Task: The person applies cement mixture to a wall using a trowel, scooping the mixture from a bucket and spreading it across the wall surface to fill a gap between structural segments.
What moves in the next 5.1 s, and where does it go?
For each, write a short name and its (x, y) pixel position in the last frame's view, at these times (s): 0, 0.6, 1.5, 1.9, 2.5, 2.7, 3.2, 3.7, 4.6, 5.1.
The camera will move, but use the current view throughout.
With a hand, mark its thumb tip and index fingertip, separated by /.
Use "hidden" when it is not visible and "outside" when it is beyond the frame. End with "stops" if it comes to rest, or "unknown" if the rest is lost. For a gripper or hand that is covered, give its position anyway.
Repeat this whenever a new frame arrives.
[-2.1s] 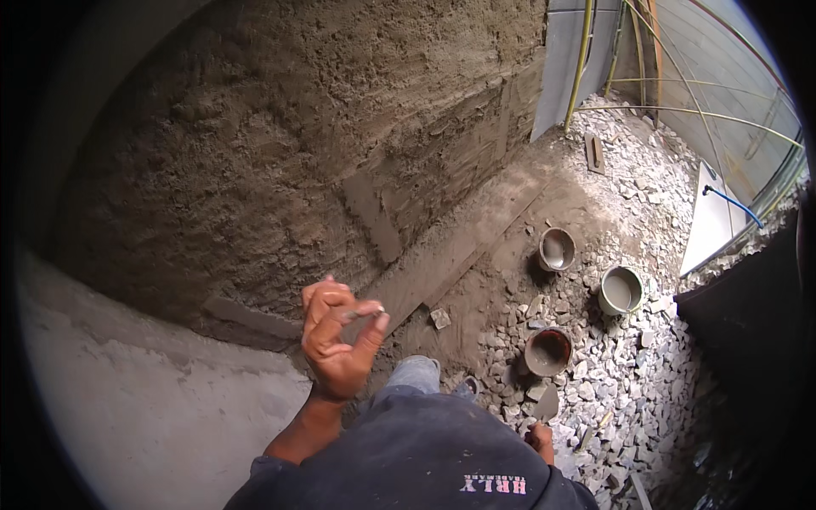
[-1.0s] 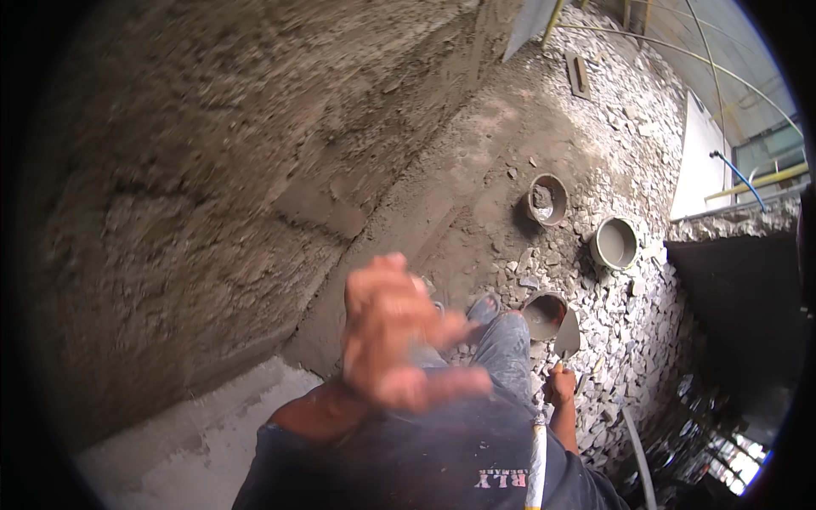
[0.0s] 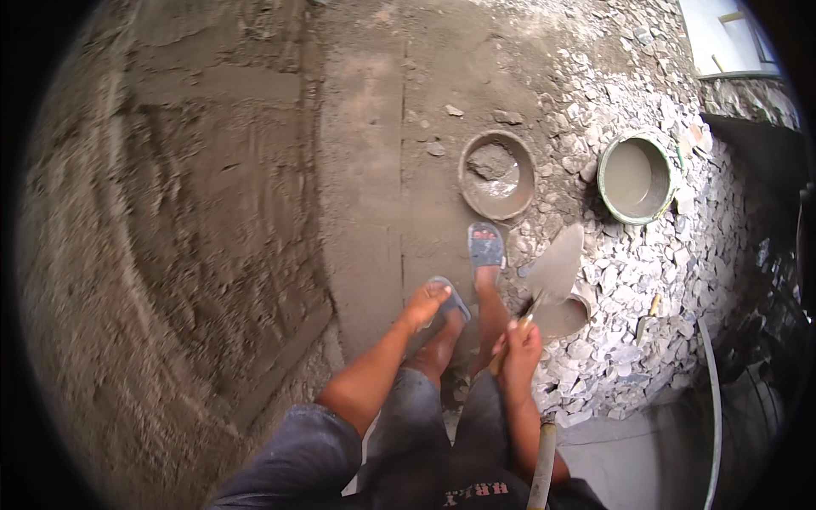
pointed trowel with wooden handle: (548, 280) (544, 286) (284, 298) (328, 352) (296, 339) (298, 295) (210, 172) (197, 287) (279, 442) (368, 488)
cement-stained reddish bucket: (497, 175) (496, 160) (269, 355) (238, 407) (207, 374) (189, 326) (124, 223) (138, 353) (273, 501) outside
left hand: (452, 290)/(447, 289) (487, 183)/(480, 182) (274, 351)/(275, 348) (255, 391)/(254, 390) (231, 369)/(233, 363) (222, 338)/(222, 335) (170, 272)/(171, 263) (180, 354)/(189, 372) (312, 490)/(312, 486) (431, 507)/(429, 502)
right hand: (513, 323)/(515, 329) (504, 330)/(512, 332) (321, 326)/(335, 313) (348, 360)/(364, 343) (339, 369)/(367, 378) (339, 323)/(369, 316) (250, 143)/(278, 140) (163, 234)/(189, 206) (248, 436)/(247, 415) (342, 491)/(333, 471)

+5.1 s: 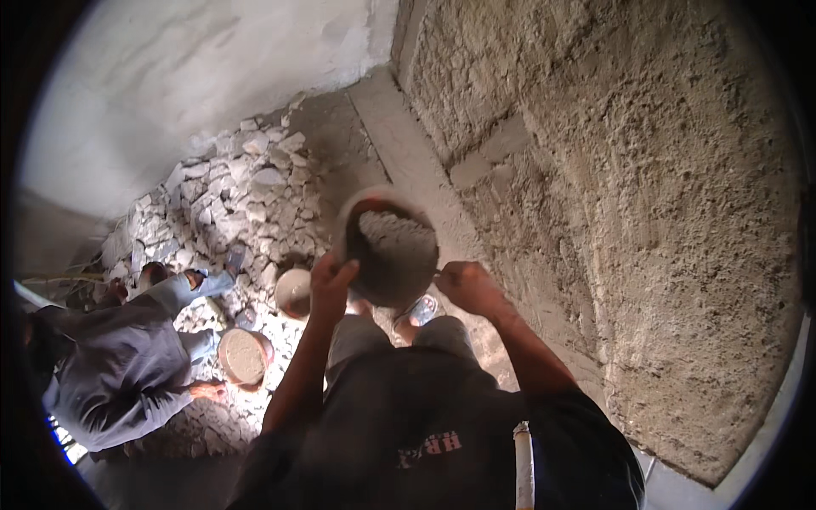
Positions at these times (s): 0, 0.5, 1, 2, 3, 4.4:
pointed trowel with wooden handle: (411, 261) (329, 211) (547, 170) (359, 209) (499, 129) (338, 125)
cement-stained reddish bucket: (388, 249) (294, 264) (328, 264) (336, 193) (341, 190) (311, 128)
left hand: (351, 265)/(352, 258) (270, 298)/(267, 290) (304, 291)/(303, 290) (306, 207)/(305, 206) (316, 208)/(314, 206) (275, 149)/(275, 158)
right hand: (436, 278)/(444, 277) (371, 227)/(377, 223) (557, 187)/(553, 198) (379, 222)/(382, 223) (517, 156)/(519, 166) (378, 138)/(385, 145)

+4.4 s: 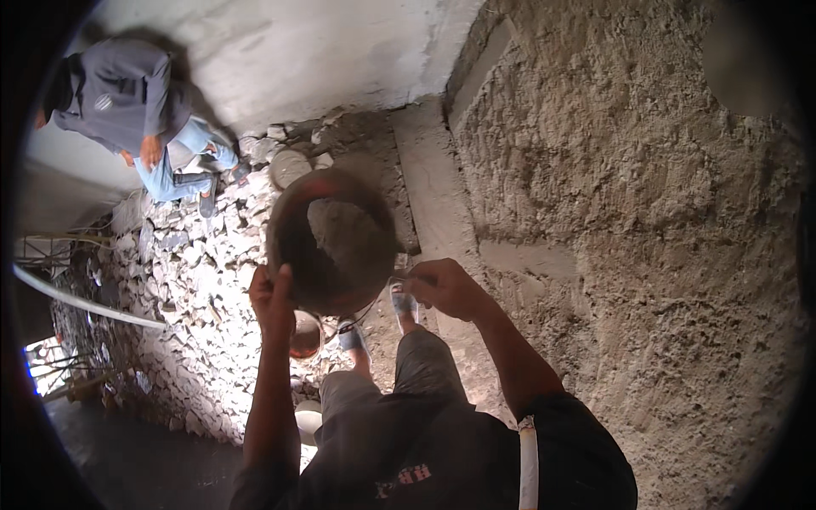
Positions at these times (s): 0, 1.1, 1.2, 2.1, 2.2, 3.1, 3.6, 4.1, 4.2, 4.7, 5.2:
pointed trowel with wooden handle: (363, 252) (369, 242) (360, 248) (309, 270) (317, 290) (441, 140) (462, 162) (361, 188) (356, 198) (295, 157) (564, 90)
cement-stained reddish bucket: (331, 242) (346, 233) (327, 234) (242, 242) (253, 237) (303, 189) (344, 191) (308, 157) (300, 160) (282, 147) (289, 180)
left hand: (286, 266)/(284, 277) (317, 226)/(300, 237) (300, 220)/(286, 229) (255, 232)/(236, 243) (255, 225)/(242, 233) (256, 208)/(257, 218) (306, 194)/(295, 214) (318, 153)/(304, 159) (316, 159)/(302, 164) (225, 158)/(221, 182) (243, 189)/(243, 208)
right hand: (408, 287)/(416, 291) (394, 276)/(398, 265) (391, 271)/(393, 252) (313, 279)/(322, 289) (306, 278)/(314, 293) (492, 170)/(491, 162) (490, 211)/(493, 211) (373, 212)/(381, 206) (355, 228)/(362, 225) (340, 190)/(343, 199) (573, 116)/(563, 117)

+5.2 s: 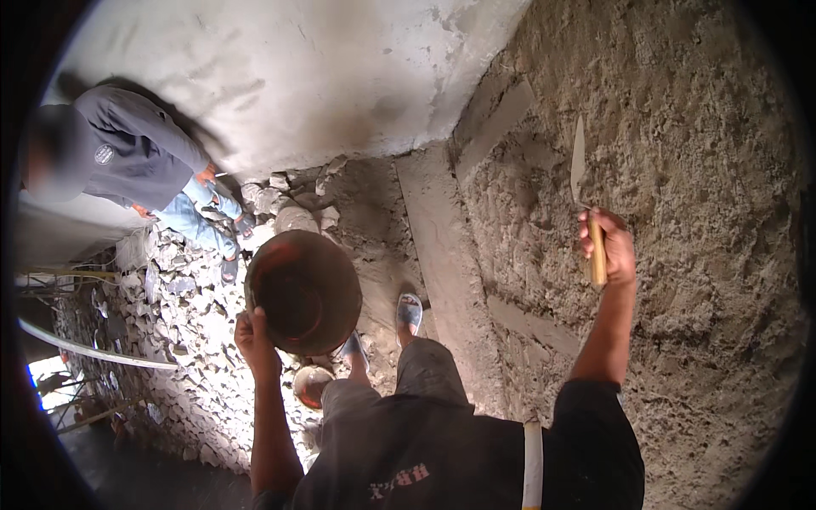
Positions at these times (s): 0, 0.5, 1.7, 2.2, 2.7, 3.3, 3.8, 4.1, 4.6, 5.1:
pointed trowel with wooden handle: (581, 185) (377, 242) (304, 284) (314, 289) (305, 262) (332, 259) (466, 181) (617, 108) (541, 299) (486, 339)
cement-stained reddish bucket: (302, 293) (366, 243) (320, 212) (305, 225) (289, 188) (348, 165) (257, 268) (248, 332) (285, 317) (241, 372)
left hand: (258, 307)/(262, 325) (301, 250)/(290, 269) (224, 278)/(206, 294) (235, 323)/(206, 337) (175, 278)/(165, 300) (265, 245)/(247, 266) (204, 300)/(212, 320) (207, 357)/(217, 371) (238, 359)/(245, 359) (216, 383)/(228, 384)
right hand: (589, 215)/(578, 217) (395, 292)/(407, 284) (343, 322)/(340, 299) (328, 324)/(335, 314) (358, 326)/(360, 310) (351, 296)/(357, 290) (472, 226)/(476, 218) (606, 153)/(609, 151) (518, 327)/(518, 330) (495, 367)/(499, 367)

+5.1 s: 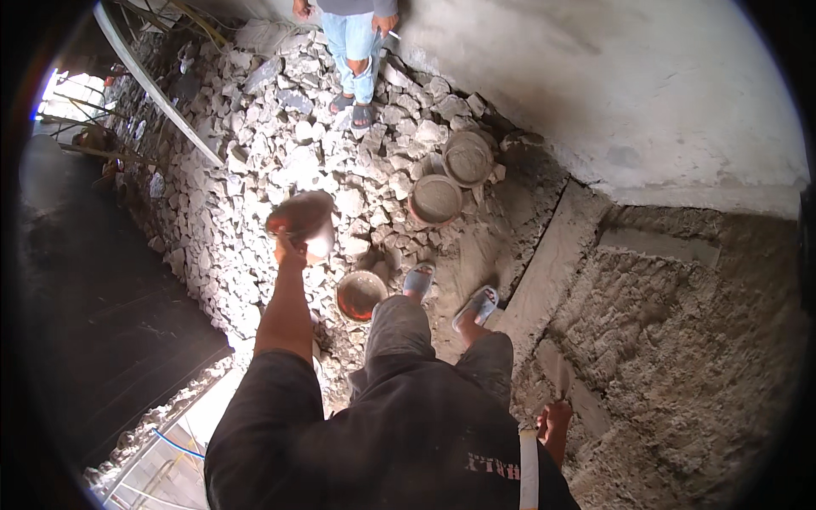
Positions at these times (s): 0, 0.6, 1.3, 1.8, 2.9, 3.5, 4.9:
pointed trowel with wooden handle: (561, 382) (545, 276) (555, 226) (568, 240) (537, 246) (534, 246) (515, 245)
cement-stained reddish bucket: (302, 223) (328, 232) stops
red mortar bucket with wire handle: (435, 200) (435, 200) (435, 194) (480, 220) (494, 219) (499, 222) (490, 226)
left hand: (290, 223)/(297, 231) (404, 256)/(405, 256) (444, 173)/(442, 179) (494, 207)/(488, 213) (481, 211)/(474, 208) (493, 215)/(486, 207) (474, 214)/(475, 214)
right hand: (549, 406)/(552, 409) (536, 304)/(539, 304) (545, 257)/(553, 253) (555, 271)/(564, 269) (543, 266)/(547, 265) (552, 267)/(554, 268) (522, 272)/(528, 271)

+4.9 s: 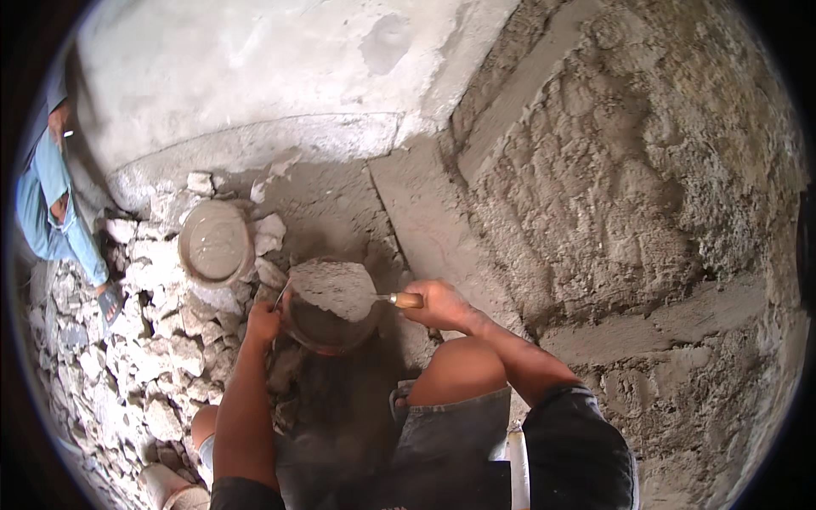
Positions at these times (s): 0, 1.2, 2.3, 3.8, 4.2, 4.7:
pointed trowel with wooden handle: (349, 292) (551, 89) (613, 77) (516, 330) (392, 285) (361, 319)
left hand: (277, 313)/(281, 312) (281, 315)/(285, 315) (284, 313)/(290, 310) (298, 305)/(298, 311) stops
right hand: (404, 314)/(410, 302) (587, 117)/(595, 117) (644, 110)/(651, 112) (505, 363)/(510, 355) (437, 292)/(435, 286) (395, 333)/(396, 320)

